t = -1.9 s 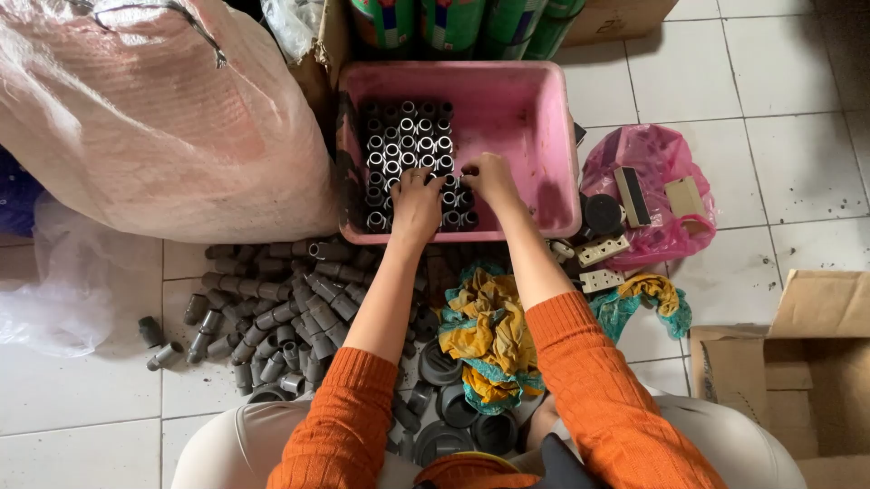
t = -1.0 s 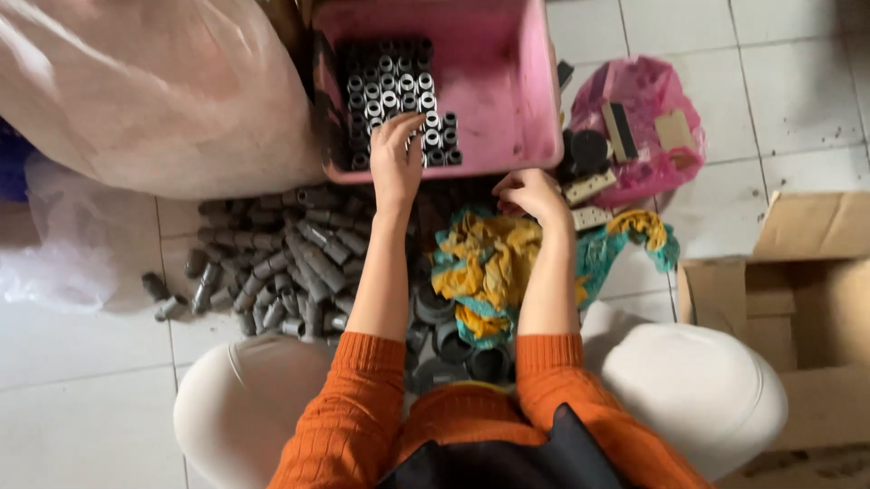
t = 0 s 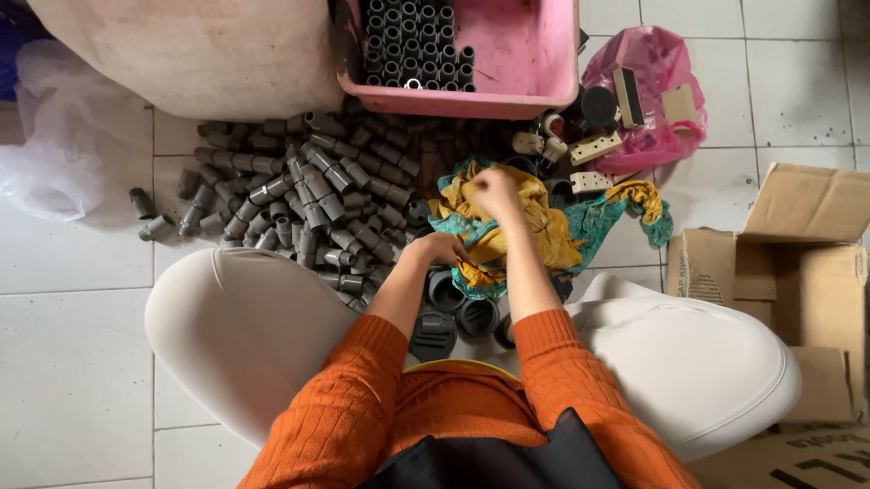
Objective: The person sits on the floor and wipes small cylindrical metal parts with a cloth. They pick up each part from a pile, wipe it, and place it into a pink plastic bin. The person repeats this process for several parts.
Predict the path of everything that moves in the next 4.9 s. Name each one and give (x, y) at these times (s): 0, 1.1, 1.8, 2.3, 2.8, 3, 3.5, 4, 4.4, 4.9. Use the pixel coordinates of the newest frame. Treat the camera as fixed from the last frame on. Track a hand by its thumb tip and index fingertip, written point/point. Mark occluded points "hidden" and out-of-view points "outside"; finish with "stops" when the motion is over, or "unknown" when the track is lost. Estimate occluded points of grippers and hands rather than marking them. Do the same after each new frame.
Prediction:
yellow and teal cloth: (514, 228) (508, 236) (498, 222) (568, 199) (548, 223) (540, 217) (538, 213) (561, 222) stops
left hand: (457, 268)/(471, 262) (490, 171)/(484, 162) (506, 159)/(503, 156) (494, 228)/(493, 220) (490, 257)/(489, 245) (469, 239)/(467, 235) (437, 181)/(432, 171) (466, 151)/(462, 163) (486, 186)/(478, 168) (483, 191)/(475, 166)
right hand: (475, 193)/(471, 186) (496, 174)/(504, 168) (494, 194)/(491, 183) (546, 171)/(554, 156) (484, 184)/(495, 175) (452, 177)/(463, 171) (445, 171)/(462, 165) (475, 170)/(478, 152) (496, 166)/(492, 165) (490, 160)/(482, 158)

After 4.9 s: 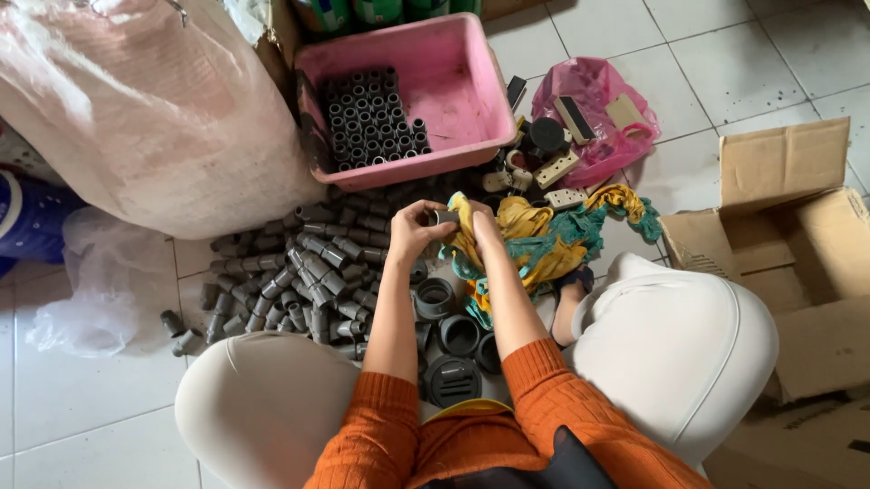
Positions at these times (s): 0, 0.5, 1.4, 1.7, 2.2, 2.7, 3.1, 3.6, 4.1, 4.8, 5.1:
small gray pipe fitting: (443, 217) (436, 210) (433, 215) (425, 215) (437, 212) (431, 210) (437, 218) (429, 209) (435, 213) (431, 211) (442, 209)
left hand: (455, 229)/(444, 210) (447, 228)/(419, 194) (431, 213)/(425, 213) (431, 213)/(417, 206) (434, 216)/(425, 205) (436, 216)/(423, 204) (447, 226)/(438, 210) (433, 215)/(424, 198) (439, 212)/(424, 207) (434, 218)/(427, 202) (431, 214)/(426, 199)
right hand: (458, 202)/(452, 202) (451, 208)/(443, 213) (468, 194)/(466, 187) (435, 204)/(433, 198) (459, 192)/(451, 194) (440, 204)/(439, 200) (443, 206)/(444, 205) (440, 210)/(439, 204) (446, 197)/(445, 196) (443, 206)/(448, 203) (477, 194)/(479, 194)

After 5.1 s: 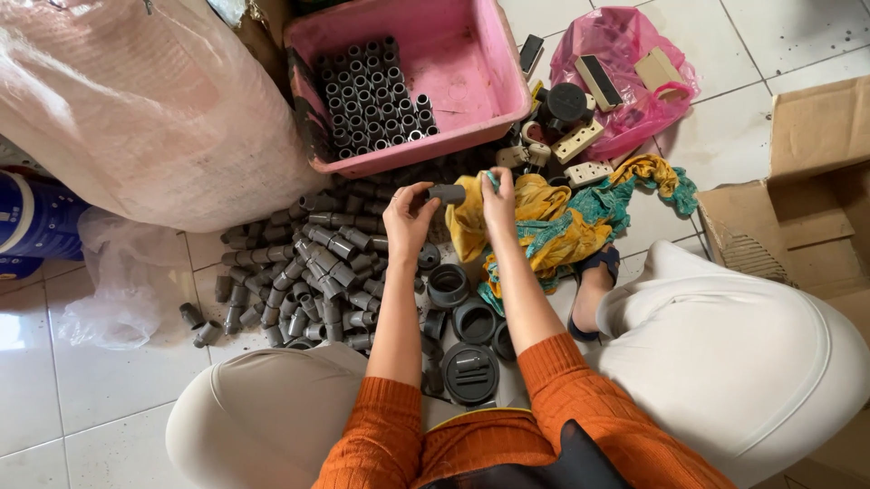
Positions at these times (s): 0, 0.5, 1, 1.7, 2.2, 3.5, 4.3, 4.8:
yellow and teal cloth: (549, 224) (549, 226) (547, 225) (552, 224) (553, 223) (531, 230) stops
small gray pipe fitting: (447, 194) (457, 202) (433, 198) (446, 200) (443, 208) (400, 205) (407, 208) (407, 208)
left hand: (436, 201)/(429, 184) (454, 211)/(450, 192) (436, 198)/(426, 189) (451, 210)/(443, 190) (449, 220)/(443, 201) (398, 201)/(393, 192) (416, 203)/(401, 196) (418, 202)/(403, 200)
right hand: (486, 175)/(488, 174) (465, 183)/(470, 181) (436, 194)/(441, 186) (454, 192)/(458, 189) (444, 206)/(452, 198) (410, 266)/(402, 247) (415, 271)/(419, 263) (420, 277)/(428, 267)

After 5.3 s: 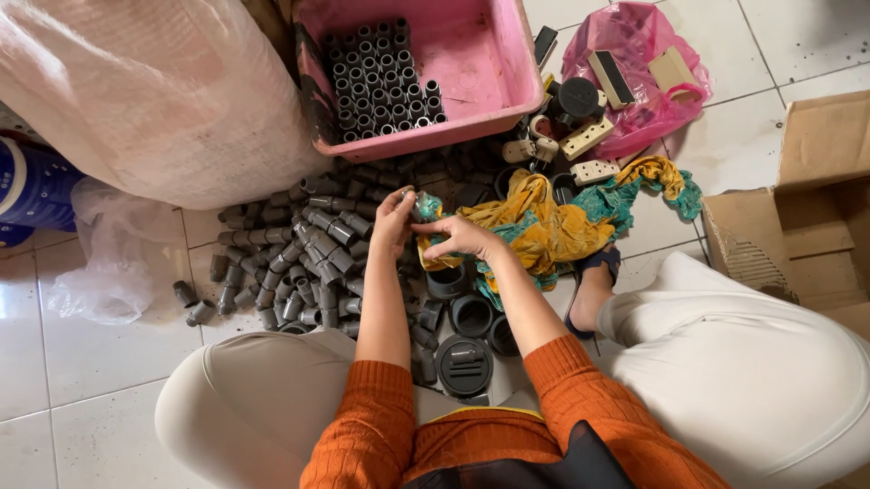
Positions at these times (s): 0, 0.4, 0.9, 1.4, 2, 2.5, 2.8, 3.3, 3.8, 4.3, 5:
small gray pipe fitting: (412, 201) (394, 192) (408, 203) (421, 198) (415, 195) (418, 195) (409, 200) (415, 197) (414, 197) (445, 206) (446, 205)
left hand: (410, 193)/(409, 189) (404, 190)/(392, 180) (401, 188)/(400, 191) (415, 192)/(418, 178) (422, 195)/(413, 184) (423, 196)/(414, 180) (421, 193)/(410, 187) (420, 195)/(412, 183) (413, 191)/(406, 187) (446, 203)/(433, 187) (449, 220)/(436, 176)
right hand: (423, 259)/(413, 229) (486, 222)/(475, 195) (425, 256)/(424, 247) (415, 257)/(414, 241) (416, 252)/(415, 243) (414, 254)/(414, 243) (416, 263)/(411, 252) (419, 249)/(409, 233) (431, 209)/(414, 183) (454, 188)/(443, 198) (442, 210)/(447, 196)

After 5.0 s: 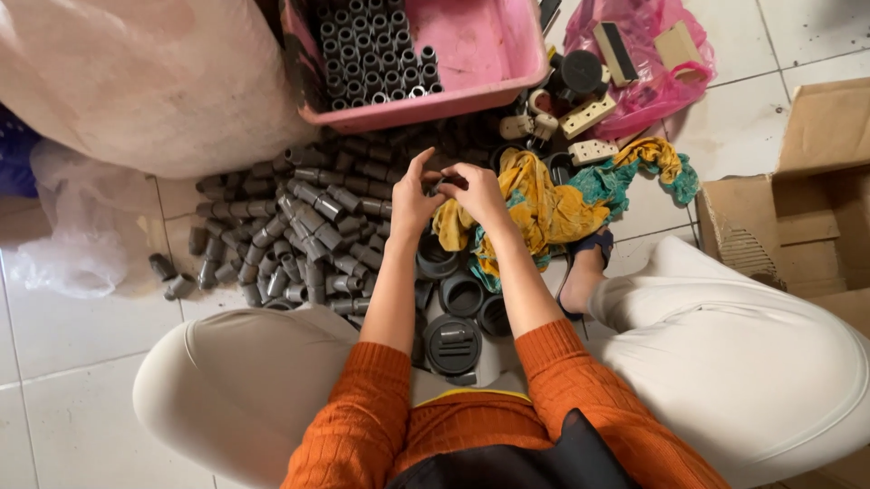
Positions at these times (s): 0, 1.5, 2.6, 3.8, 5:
yellow and teal cloth: (541, 211) (506, 209) (516, 209) (490, 213) (490, 213)
small gray pipe fitting: (442, 182) (420, 211) hidden (431, 154) (430, 35)
left hand: (444, 198)/(432, 150) (419, 245)/(412, 240) (416, 225)/(414, 210) (441, 169)/(427, 143) (396, 59)/(408, 45)
right hand: (437, 187)/(443, 173) (419, 213)/(423, 197) (432, 217)/(432, 206) (437, 161)/(437, 135) (430, 43)/(424, 28)

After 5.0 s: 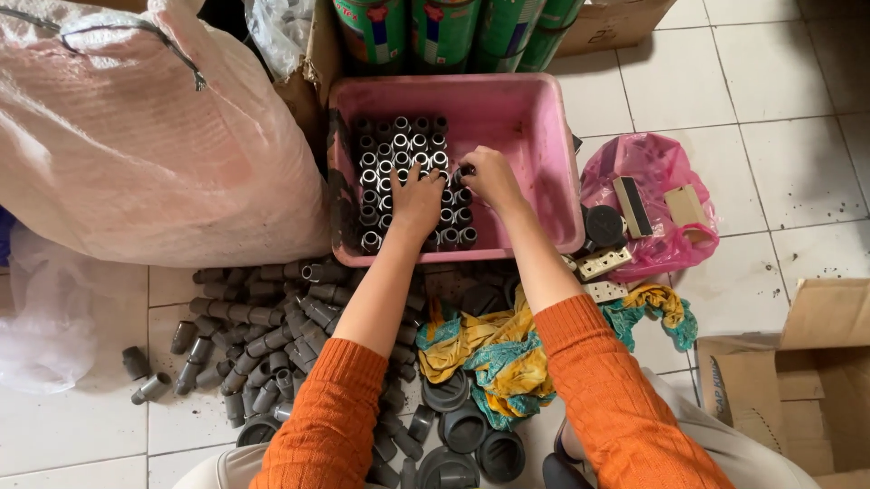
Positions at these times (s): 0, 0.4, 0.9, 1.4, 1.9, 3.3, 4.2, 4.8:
yellow and teal cloth: (500, 350) (500, 350) (500, 350) (530, 345) (539, 356) (622, 324) (575, 336) (570, 335)
left hand: (430, 195)/(442, 181) (429, 195)/(443, 181) (447, 205)/(455, 188) (432, 355)/(436, 343) (468, 331)/(463, 318) (456, 288)/(452, 279) (483, 286)/(489, 272) (499, 287)/(490, 281)
right hand: (463, 180)/(459, 167) (459, 180)/(455, 169) (477, 201)/(476, 185) (451, 349)/(436, 341) (474, 322)/(470, 314) (503, 311)/(491, 307) (524, 296)/(515, 292) (501, 302)/(511, 286)

